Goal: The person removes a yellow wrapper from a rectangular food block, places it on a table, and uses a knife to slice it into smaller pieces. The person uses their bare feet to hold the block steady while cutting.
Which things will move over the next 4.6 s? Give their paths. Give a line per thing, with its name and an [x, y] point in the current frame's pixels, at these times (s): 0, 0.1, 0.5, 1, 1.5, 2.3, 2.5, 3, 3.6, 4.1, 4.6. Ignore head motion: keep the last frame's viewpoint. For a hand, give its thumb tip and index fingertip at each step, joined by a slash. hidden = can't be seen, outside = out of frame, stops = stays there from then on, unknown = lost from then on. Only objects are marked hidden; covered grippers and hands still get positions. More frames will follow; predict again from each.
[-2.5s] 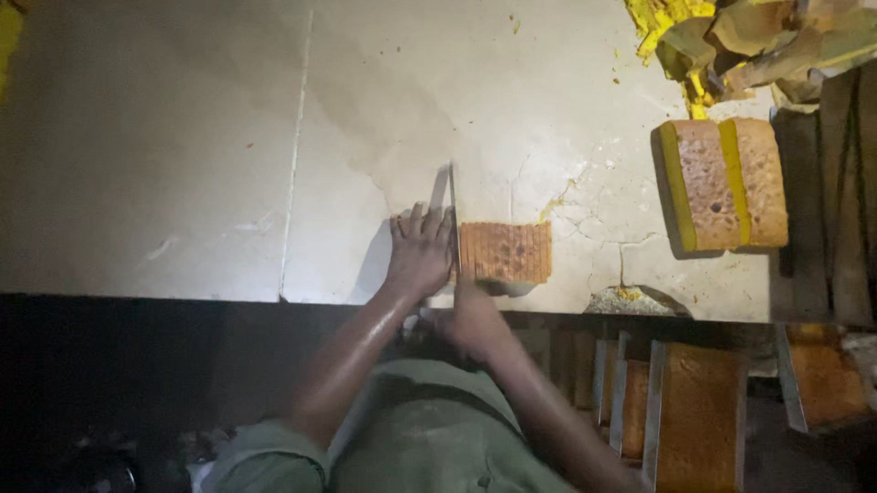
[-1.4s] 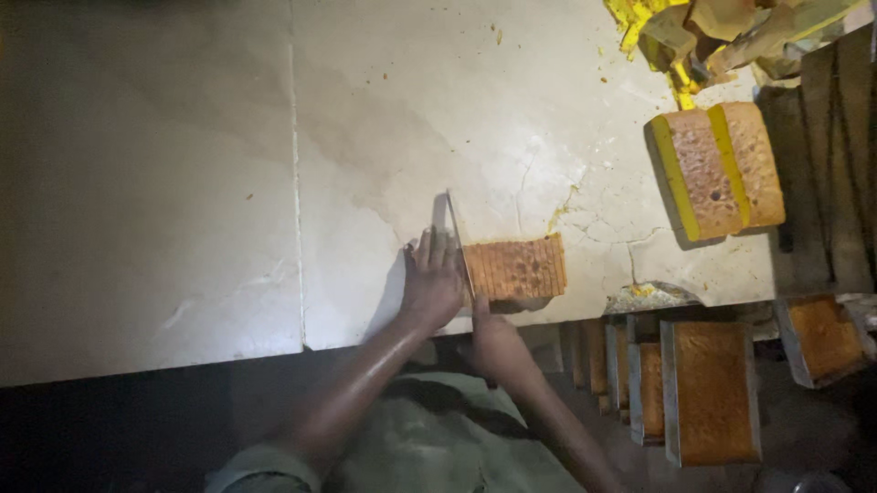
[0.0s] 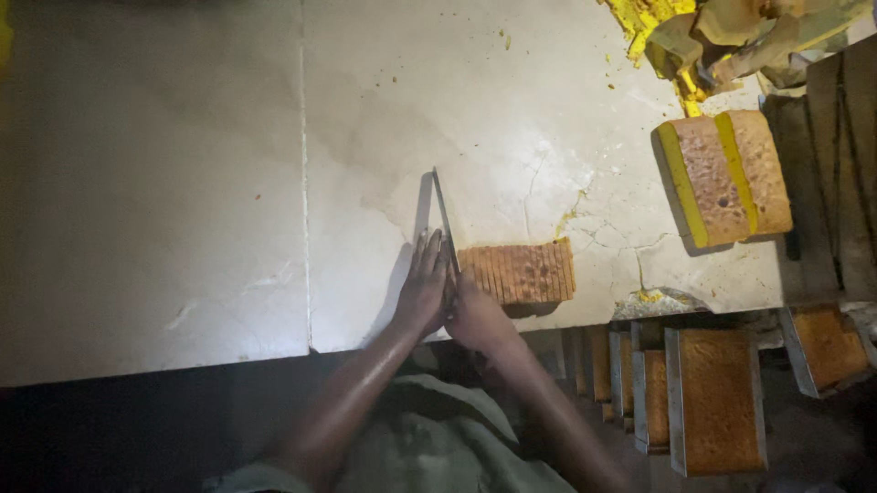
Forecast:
long knife: [448, 236] [451, 256] [450, 254] [455, 299] [460, 298] [458, 312] [446, 256] [435, 244] [423, 256] [549, 264] [501, 220]
brown-topped yellow cake loaf: [499, 275] [499, 275] [499, 275] [499, 275] [499, 275] [499, 275] [499, 275] [499, 275] [499, 275] [499, 275] [479, 285]
yellow cake end slice: hidden hidden hidden hidden hidden hidden hidden hidden hidden [303, 234] [605, 30]
left hand: [449, 273]/[442, 234] [451, 271]/[440, 233] [446, 275]/[439, 234] [447, 273]/[435, 232] [445, 270]/[436, 229] [440, 269]/[434, 229] [441, 268]/[430, 230] [429, 267]/[422, 231] [420, 265]/[404, 231] [338, 249]/[312, 226] [441, 274]/[429, 217]
right hand: [456, 325]/[467, 293] [463, 339]/[472, 325] [447, 337]/[466, 300] [466, 386]/[480, 343] [453, 369]/[463, 325] [460, 422]/[469, 361] [449, 342]/[459, 312] [432, 334]/[450, 307] [422, 352]/[442, 305] [541, 340]/[547, 326] [535, 285]/[534, 272]

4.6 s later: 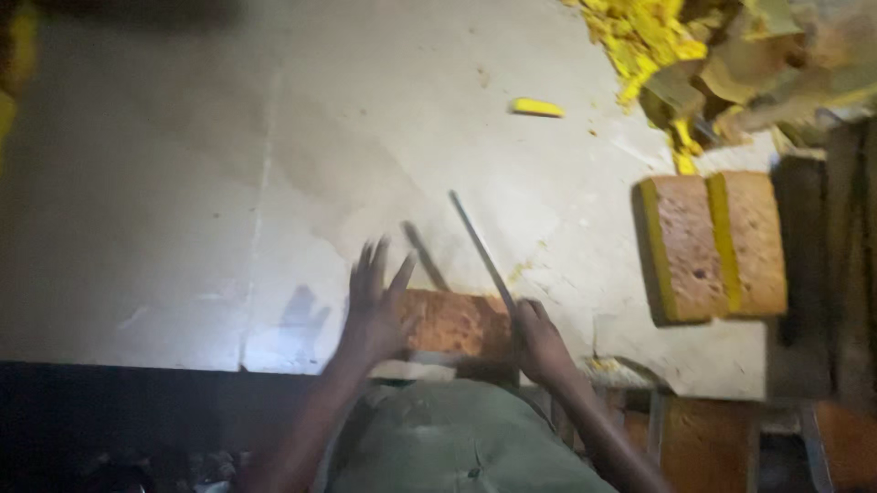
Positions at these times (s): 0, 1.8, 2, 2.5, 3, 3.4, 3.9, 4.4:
long knife: [488, 260] [616, 322] [564, 404] [648, 344] [595, 295] [549, 253] [494, 309] [487, 269]
cake loaf with dark pitted top: [682, 248] [682, 248] [682, 248] [682, 248] [650, 231] [462, 276] [431, 301] [409, 303]
left hand: [419, 308]/[410, 252] [355, 330]/[328, 292] [454, 374]/[445, 327] [603, 216]/[613, 184] [629, 198]/[628, 161] [421, 261]/[398, 221] [477, 327]/[479, 261] [485, 311]/[483, 271]
right hand: [514, 329]/[515, 315] [571, 385]/[583, 382] [545, 441]/[558, 434] [629, 375]/[640, 370] [648, 310]/[662, 303] [541, 315]/[535, 305] [487, 395]/[506, 361] [489, 345]/[502, 329]

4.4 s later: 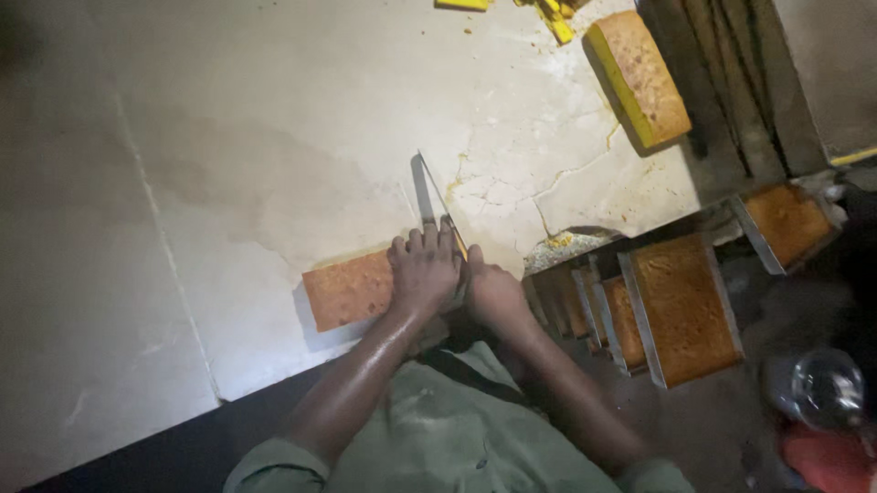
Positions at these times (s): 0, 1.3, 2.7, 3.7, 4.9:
long knife: [447, 216] [422, 211] [453, 266] [434, 230] [431, 233]
left hand: [458, 260]/[441, 220] [430, 255]/[413, 219] [436, 259]/[414, 219] [433, 258]/[413, 222] [431, 259]/[406, 221]
right hand: [476, 290]/[482, 270] [452, 296]/[456, 264] [476, 355]/[481, 299] [457, 308]/[460, 267] [449, 306]/[459, 294]

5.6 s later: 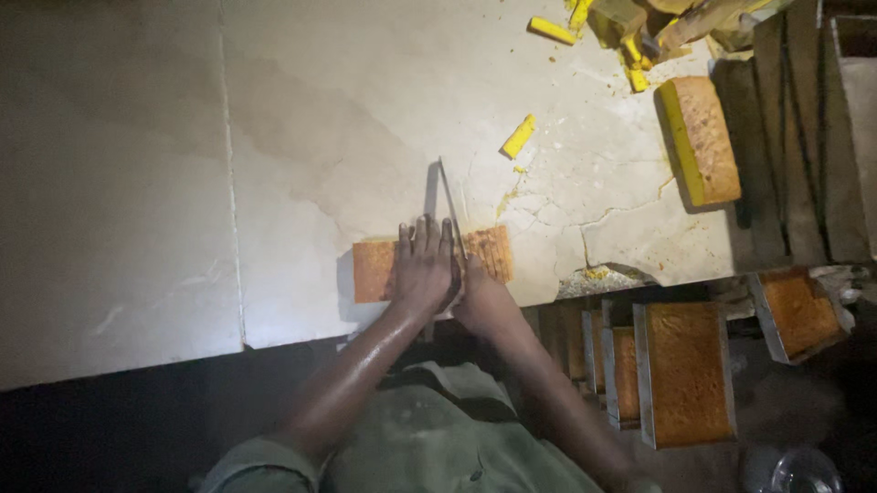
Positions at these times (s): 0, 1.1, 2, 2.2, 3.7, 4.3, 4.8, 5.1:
long knife: [455, 223] [457, 247] [461, 267] [464, 287] [443, 226] [440, 226] [442, 242] [447, 257]
left hand: [456, 257]/[442, 218] [454, 256]/[439, 219] [449, 258]/[436, 220] [451, 256]/[437, 221] [446, 258]/[430, 217] [443, 254]/[426, 216] stops
right hand: [458, 309]/[469, 272] [471, 333]/[479, 293] [468, 360]/[482, 304] [468, 365]/[480, 324] [442, 311]/[457, 272] [446, 312]/[460, 274] [450, 334]/[467, 292] [451, 347]/[470, 309]

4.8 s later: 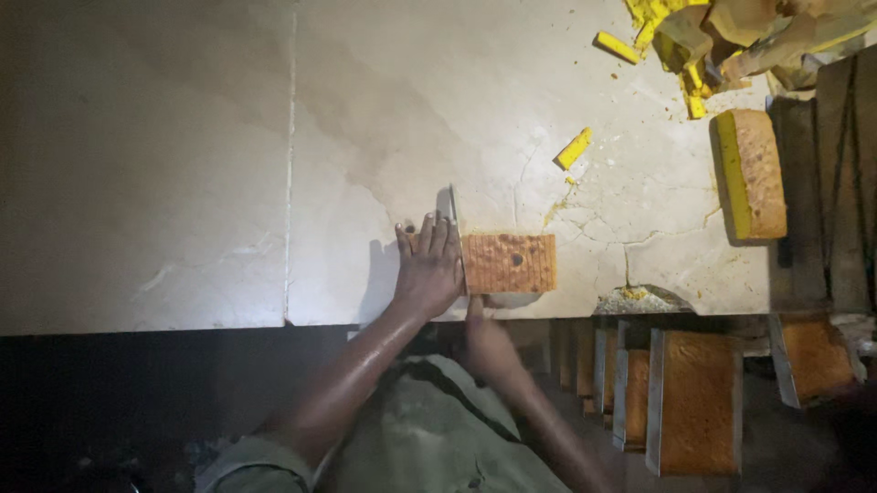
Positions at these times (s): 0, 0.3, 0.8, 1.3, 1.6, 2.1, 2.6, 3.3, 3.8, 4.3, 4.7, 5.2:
long knife: [460, 249] [465, 266] [461, 234] [463, 265] [455, 241] [455, 235] [452, 260] [446, 244] [453, 293] [453, 291] [441, 238] [446, 309]
left hand: [457, 261]/[447, 221] [457, 264]/[448, 223] [455, 263]/[448, 224] [458, 265]/[447, 227] [456, 269]/[445, 227] [451, 269]/[442, 227] [449, 265]/[440, 224] [445, 268]/[436, 223] [442, 263]/[433, 220] [440, 259]/[433, 218] [434, 263]/[429, 224] [434, 266]/[427, 227]
right hand: [459, 343]/[480, 302] [460, 356]/[483, 320] [451, 318]/[468, 278] [464, 363]/[479, 319] [450, 337]/[474, 293] [448, 324]/[468, 284] [460, 327]/[469, 320] [437, 331]/[454, 297] [448, 371]/[463, 330] [445, 382]/[460, 331] [438, 324]/[454, 286] [448, 382]/[452, 365]

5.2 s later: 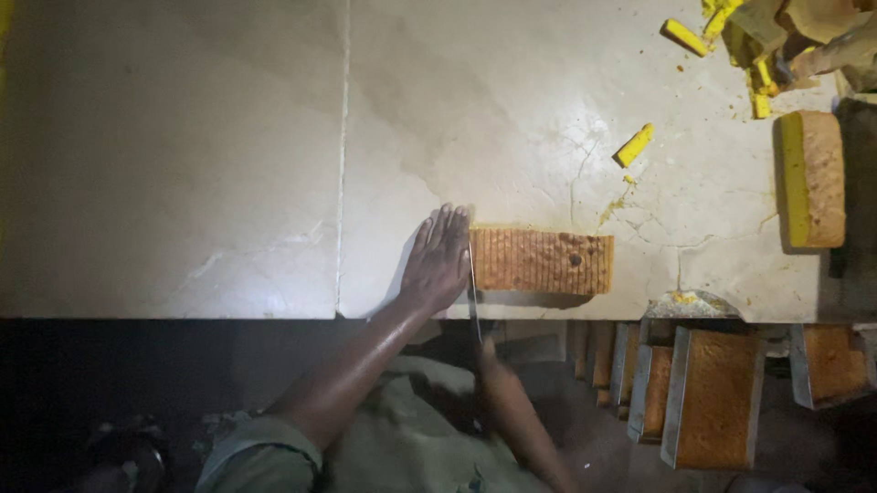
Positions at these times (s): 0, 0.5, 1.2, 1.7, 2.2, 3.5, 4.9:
long knife: [474, 294] [480, 228] [468, 256] [570, 255] [570, 222] [428, 165] [723, 357]
brown crust end slice: hidden hidden hidden [412, 241] [623, 89] hidden hidden
left hand: [467, 250]/[461, 210] [467, 254]/[456, 220] [458, 252]/[452, 214] [431, 265]/[431, 230] [485, 213]/[481, 160] [364, 167]/[345, 127] [831, 225]/[823, 212]
right hand: [473, 367]/[477, 351] [460, 317]/[488, 274] [461, 322]/[468, 326] [538, 342]/[560, 316] [576, 297]/[585, 289] [476, 218]/[478, 199] [683, 375]/[700, 389]

